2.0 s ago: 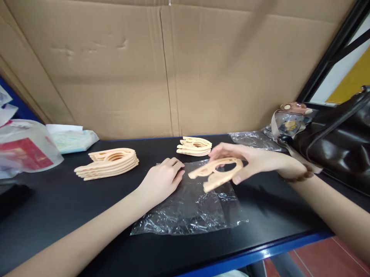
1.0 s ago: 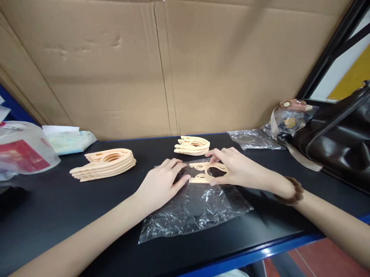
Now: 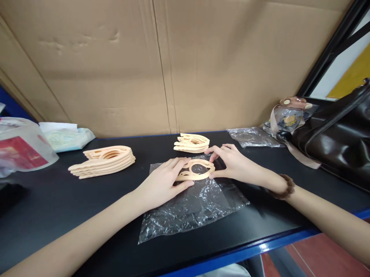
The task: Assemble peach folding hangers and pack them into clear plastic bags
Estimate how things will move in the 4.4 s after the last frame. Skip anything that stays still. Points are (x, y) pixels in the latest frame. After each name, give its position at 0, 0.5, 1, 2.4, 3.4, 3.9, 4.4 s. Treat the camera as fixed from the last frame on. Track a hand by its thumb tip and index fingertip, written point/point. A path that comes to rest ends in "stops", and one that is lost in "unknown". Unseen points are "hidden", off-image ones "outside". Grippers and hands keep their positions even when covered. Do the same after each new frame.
clear plastic bag: (191, 202) (189, 201) (192, 201) (192, 210) (193, 211) (194, 212) (196, 213)
peach folding hanger: (195, 170) (189, 171) (182, 172) (186, 179) stops
peach folding hanger: (193, 138) (193, 138) (193, 138) (220, 138) (213, 209) (196, 212) (182, 222)
left hand: (193, 182)/(192, 161) (193, 181)/(194, 161) (195, 182)/(196, 165) (191, 175)/(198, 170) (191, 171)/(198, 171) (191, 167)/(198, 173) (191, 167)/(198, 174)
right hand: (208, 177)/(206, 157) (200, 173)/(201, 158) (202, 174)/(196, 158) (222, 152)/(215, 125) (232, 232)/(211, 178) (224, 205)/(210, 179) (219, 164)/(206, 151)

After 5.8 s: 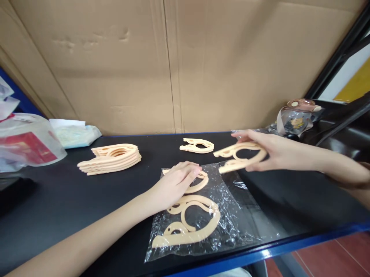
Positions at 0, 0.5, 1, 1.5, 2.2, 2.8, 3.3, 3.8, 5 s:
clear plastic bag: (202, 212) (203, 212) (204, 211) (203, 211) (204, 209) (201, 209) (192, 206) stops
peach folding hanger: (195, 181) (195, 181) (192, 181) (195, 180) (195, 178) (194, 177) (185, 177) (181, 183) (182, 182)
peach folding hanger: (241, 156) (241, 188) (217, 178) (205, 178) (207, 179) (199, 178) (186, 174) (182, 179) (182, 179)
left hand: (197, 169)/(204, 175) (197, 168)/(204, 174) (198, 165)/(204, 166) (199, 165)/(204, 167) (208, 186)/(208, 169) (196, 163)/(203, 163) (196, 193)/(197, 162) (190, 158)/(196, 158) (188, 159)/(193, 162)
right hand: (246, 166)/(232, 137) (252, 201)/(235, 168) (226, 190)/(222, 166) (212, 190)/(213, 153) (242, 180)/(237, 182) (212, 186)/(217, 175) (200, 180)/(208, 181) (195, 187)/(197, 170) (193, 185)/(202, 173)

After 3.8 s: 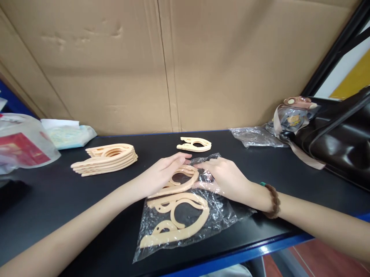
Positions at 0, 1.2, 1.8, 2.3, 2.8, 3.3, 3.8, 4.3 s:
peach folding hanger: (195, 143) (195, 143) (195, 142) (199, 136) (238, 197) (216, 207) (216, 205) (208, 216)
right hand: (192, 186)/(194, 169) (190, 184)/(200, 172) (199, 145)/(197, 136) (203, 145)/(198, 127) (241, 209)/(223, 186) (227, 231)/(208, 194) (231, 224)/(217, 191) (230, 239)/(223, 201)

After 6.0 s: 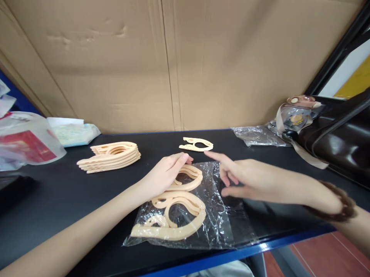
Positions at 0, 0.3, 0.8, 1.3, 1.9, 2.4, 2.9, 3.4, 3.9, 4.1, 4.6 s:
clear plastic bag: (188, 206) (188, 206) (188, 200) (185, 187) (183, 189) (182, 189) (180, 189) (179, 190) (180, 193) (176, 195) (194, 180)
peach folding hanger: (185, 181) (185, 180) (182, 177) (178, 170) hidden hidden hidden hidden hidden hidden hidden
peach folding hanger: (185, 177) (185, 177) (182, 174) (178, 166) (177, 167) (178, 166) (178, 165) hidden hidden hidden hidden
peach folding hanger: (197, 144) (197, 144) (200, 143) (229, 161) (209, 174) (194, 179) (179, 179) (172, 181) (169, 189) (168, 193) (193, 180)
left hand: (188, 153)/(193, 163) (188, 154)/(193, 164) (184, 151)/(190, 160) (180, 147)/(184, 155) (179, 146)/(184, 155) (179, 147)/(184, 155) (180, 148)/(185, 156) (187, 157)/(190, 158) (180, 160)/(179, 159) (178, 156)/(173, 152) (172, 150)/(173, 149)
right hand: (221, 190)/(203, 153) (207, 147)/(203, 135) (200, 150)/(199, 131) (237, 171)/(218, 136) (214, 190)/(198, 150) (214, 188)/(198, 154) (203, 179)/(192, 154) (207, 173)/(194, 150) (212, 153)/(212, 145) (211, 168)/(207, 151) (217, 143)/(218, 134)

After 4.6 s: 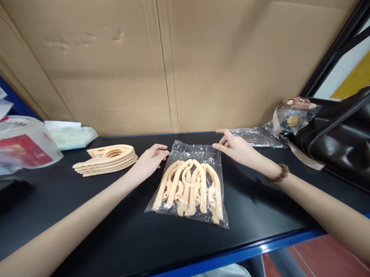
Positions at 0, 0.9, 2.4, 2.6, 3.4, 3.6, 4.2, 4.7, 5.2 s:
clear plastic bag: (191, 183) (189, 180) (196, 187) (196, 188) (196, 188) (196, 188) (194, 184) (187, 175) (182, 149)
peach folding hanger: (190, 183) (191, 183) (194, 183) (194, 184) (194, 183) (194, 183) (191, 176) (185, 169) (180, 146)
left hand: (169, 153)/(170, 151) (177, 151)/(172, 155) (179, 166)/(175, 162) (178, 166)/(186, 156) (174, 170)/(175, 175) (173, 168)/(171, 175) (198, 181)/(189, 157) (194, 174)/(191, 154) (178, 164)/(179, 159)
right hand: (214, 146)/(215, 136) (208, 152)/(210, 157) (211, 163)/(213, 161) (210, 167)/(212, 158) (220, 162)/(216, 172) (220, 163)/(217, 171) (221, 177)/(222, 189) (216, 173)/(208, 185) (210, 162)/(203, 166)

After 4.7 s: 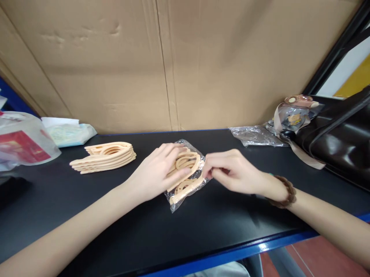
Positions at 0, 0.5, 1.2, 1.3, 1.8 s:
clear plastic bag: (184, 173) (180, 147) (182, 138) stops
peach folding hanger: (183, 167) (178, 144) (180, 136) stops
left hand: (191, 172)/(189, 153) (176, 162)/(177, 157) (184, 165)/(178, 147) (184, 165)/(179, 147) (188, 175)/(190, 164)
right hand: (214, 172)/(206, 183) (208, 161)/(201, 164) (194, 187)/(186, 185) (195, 187)/(186, 184) (198, 179)/(199, 184)

